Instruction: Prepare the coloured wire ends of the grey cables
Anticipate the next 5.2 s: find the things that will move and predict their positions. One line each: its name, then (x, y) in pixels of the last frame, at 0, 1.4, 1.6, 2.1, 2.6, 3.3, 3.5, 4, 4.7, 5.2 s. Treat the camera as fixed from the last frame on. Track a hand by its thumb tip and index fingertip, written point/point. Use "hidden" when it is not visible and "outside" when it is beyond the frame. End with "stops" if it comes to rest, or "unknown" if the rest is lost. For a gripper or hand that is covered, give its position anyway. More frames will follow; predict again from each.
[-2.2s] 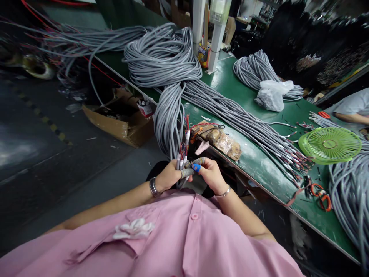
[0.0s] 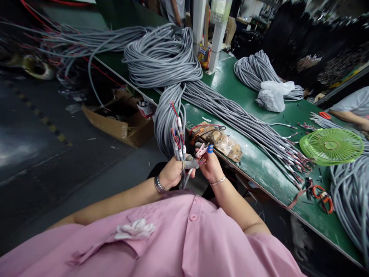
bunch of grey cables with coloured wire ends: (180, 152) (176, 152) (176, 151) (172, 154) (182, 158) (173, 156) (172, 155) (175, 155) (172, 155) (178, 158)
left hand: (196, 164)/(194, 169) (193, 162)/(193, 167) (193, 162)/(193, 166) (191, 165)/(190, 169) (194, 176)/(192, 180) (190, 167)/(191, 173) (190, 166)/(190, 172) (192, 167)/(191, 172) (190, 166)/(190, 172) (193, 173)/(191, 178)
right hand: (210, 145)/(199, 148) (211, 146)/(200, 149) (210, 144)/(202, 148) (215, 148)/(198, 153) (193, 167)/(194, 168) (194, 165)/(195, 166) (195, 167)/(196, 167) (194, 162)/(196, 164) (195, 165)/(197, 167) (195, 160)/(196, 164)

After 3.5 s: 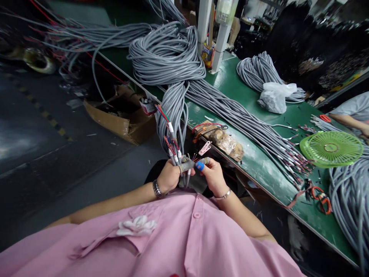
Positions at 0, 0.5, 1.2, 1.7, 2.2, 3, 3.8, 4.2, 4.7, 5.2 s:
bunch of grey cables with coloured wire ends: (176, 152) (178, 152) (176, 153) (181, 155) (180, 154) (177, 152) (182, 148) (175, 151) (181, 150) (182, 149)
left hand: (193, 163)/(192, 169) (194, 164)/(193, 169) (193, 164)/(193, 170) (195, 171)/(194, 176) (195, 168)/(194, 171) (195, 164)/(194, 167) (198, 161)/(197, 166) (194, 163)/(194, 168) (198, 161)/(197, 165) (199, 160)/(198, 166)
right hand: (198, 164)/(199, 165) (197, 160)/(198, 162) (198, 162)/(199, 165) (198, 158)/(199, 162) (196, 163)/(198, 164) (214, 150)/(204, 155) (215, 143)/(203, 148) (209, 147)/(203, 148) stops

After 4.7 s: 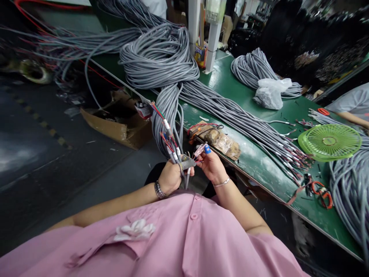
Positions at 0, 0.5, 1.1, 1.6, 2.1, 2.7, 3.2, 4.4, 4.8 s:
right hand: (206, 146)/(199, 150) (206, 146)/(200, 150) (208, 146)/(198, 149) (207, 143)/(198, 147) (207, 145)/(199, 147) (207, 141)/(197, 145) (200, 158)/(194, 162) (189, 164)/(191, 165) (192, 161)/(193, 163)

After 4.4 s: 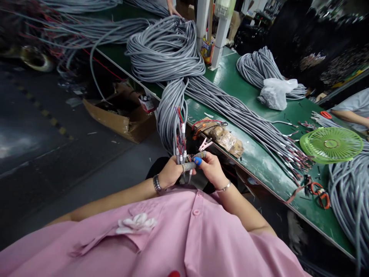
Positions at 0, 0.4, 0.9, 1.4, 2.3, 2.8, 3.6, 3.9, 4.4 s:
left hand: (196, 165)/(195, 169) (193, 159)/(195, 161) (194, 159)/(195, 164) (196, 164)/(195, 168) (202, 158)/(199, 161) (197, 160)/(197, 162) (197, 159)/(196, 162) (196, 157)/(195, 159) (199, 156)/(196, 159)
right hand: (195, 159)/(196, 160) (197, 156)/(198, 158) (196, 155)/(197, 156) (196, 156)/(198, 158) (213, 139)/(204, 144) (210, 142)/(203, 145) (217, 139)/(203, 144) (210, 142)/(203, 144) (212, 139)/(203, 142)

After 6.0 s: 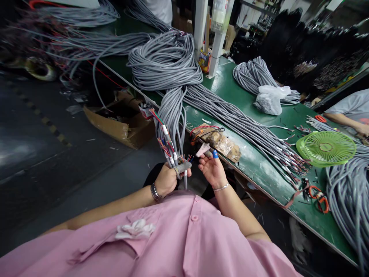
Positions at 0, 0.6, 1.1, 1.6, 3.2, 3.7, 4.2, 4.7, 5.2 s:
bunch of grey cables with coloured wire ends: (172, 155) (167, 157) (139, 162) (130, 164) (149, 152) (166, 156) (177, 163) (178, 167) (178, 163)
left hand: (190, 165)/(189, 167) (186, 176)/(191, 158) (161, 177)/(169, 154) (154, 174)/(163, 153) (168, 161)/(173, 157) (182, 175)/(190, 171) (190, 185)/(190, 181) (192, 180)/(191, 181) (192, 176)/(190, 180)
right hand: (214, 151)/(206, 153) (206, 178)/(200, 175) (190, 179)/(190, 177) (176, 181)/(174, 167) (181, 174)/(178, 172) (183, 175)/(181, 173) (181, 179)/(180, 176) (194, 173)/(196, 174) (192, 169)/(194, 169)

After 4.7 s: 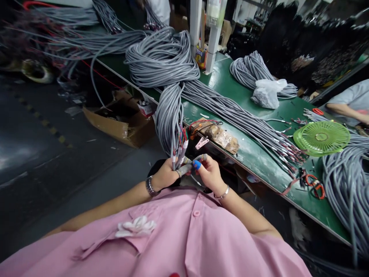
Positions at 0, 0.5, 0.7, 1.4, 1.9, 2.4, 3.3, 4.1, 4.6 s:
bunch of grey cables with coloured wire ends: (179, 158) (179, 153) (181, 152) (175, 147) (174, 147) (177, 147) (178, 148) (172, 147) (173, 145)
left hand: (193, 169)/(191, 170) (192, 166)/(191, 170) (194, 166)/(193, 168) (192, 158)/(189, 162) (192, 159)/(188, 160) (193, 160)/(190, 163) (193, 161)/(191, 165) (190, 158)/(188, 160) (190, 155)/(189, 158)
right hand: (194, 162)/(196, 164) (193, 159)/(195, 159) (191, 159)/(194, 160) (193, 158)/(195, 157) (193, 158)/(195, 155) (195, 157)/(196, 158) stops

